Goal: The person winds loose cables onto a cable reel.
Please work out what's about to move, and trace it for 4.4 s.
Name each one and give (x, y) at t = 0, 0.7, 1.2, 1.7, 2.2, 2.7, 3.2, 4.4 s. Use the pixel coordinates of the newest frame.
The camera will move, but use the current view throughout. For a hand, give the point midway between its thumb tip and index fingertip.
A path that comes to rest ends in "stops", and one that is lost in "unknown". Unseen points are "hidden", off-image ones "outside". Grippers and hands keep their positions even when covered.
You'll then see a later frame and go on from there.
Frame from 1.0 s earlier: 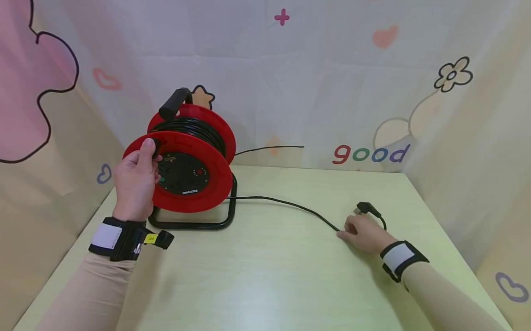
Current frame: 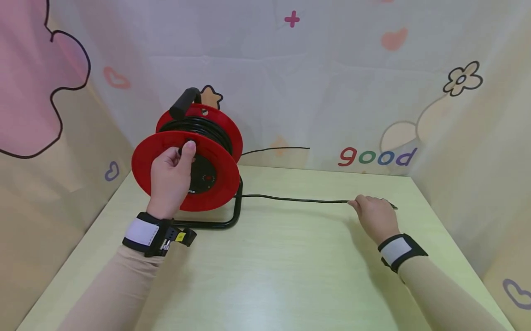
black power cable with plug: (311, 200) (302, 199) (296, 196) (294, 195) (290, 190) (286, 190) (276, 195) (245, 195)
left hand: (201, 155) (228, 171) (237, 197) (231, 208) (209, 218) (200, 218) (176, 210) (154, 158)
right hand: (351, 203) (343, 204) (334, 200) (332, 195) (324, 192) (319, 195) (296, 198) (242, 194)

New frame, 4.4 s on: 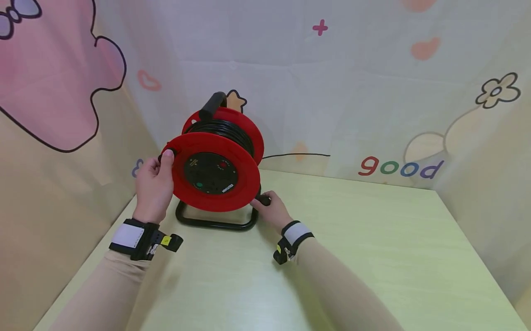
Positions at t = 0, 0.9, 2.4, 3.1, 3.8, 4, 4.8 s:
left hand: (182, 158) (197, 153) (236, 162) (247, 168) (257, 187) (257, 193) (255, 204)

